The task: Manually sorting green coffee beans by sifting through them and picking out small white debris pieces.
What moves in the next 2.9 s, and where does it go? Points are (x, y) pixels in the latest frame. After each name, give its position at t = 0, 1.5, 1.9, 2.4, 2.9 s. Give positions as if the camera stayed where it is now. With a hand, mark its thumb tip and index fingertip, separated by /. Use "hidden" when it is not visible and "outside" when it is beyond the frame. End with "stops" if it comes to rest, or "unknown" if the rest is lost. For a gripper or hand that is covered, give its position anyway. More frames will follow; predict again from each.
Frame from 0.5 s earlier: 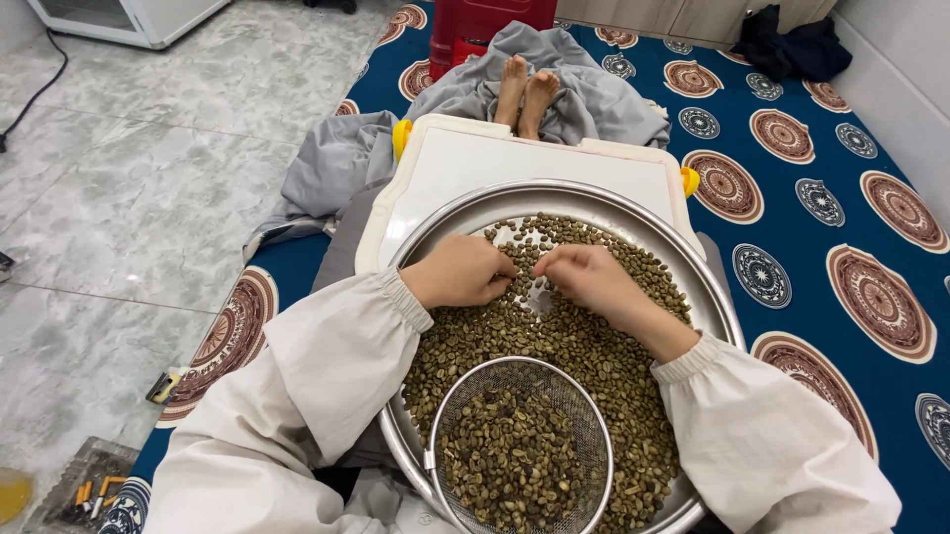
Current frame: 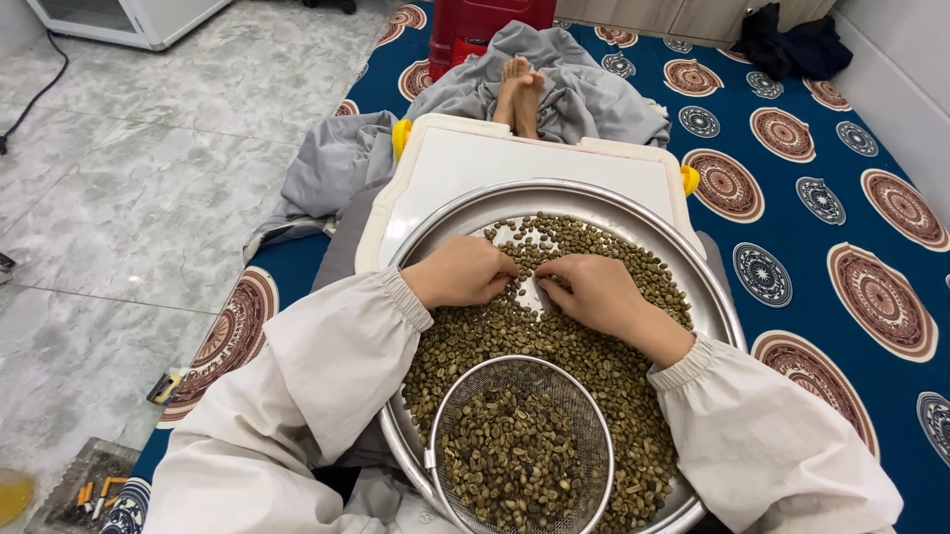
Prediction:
left hand: (500, 279)/(507, 277) (490, 272)/(504, 276) (499, 291)/(503, 290) (493, 241)/(493, 252) (492, 255)/(481, 259)
right hand: (548, 280)/(538, 273) (529, 295)/(521, 290) (541, 260)/(535, 263) (538, 269)/(528, 270) (534, 290)/(529, 291)

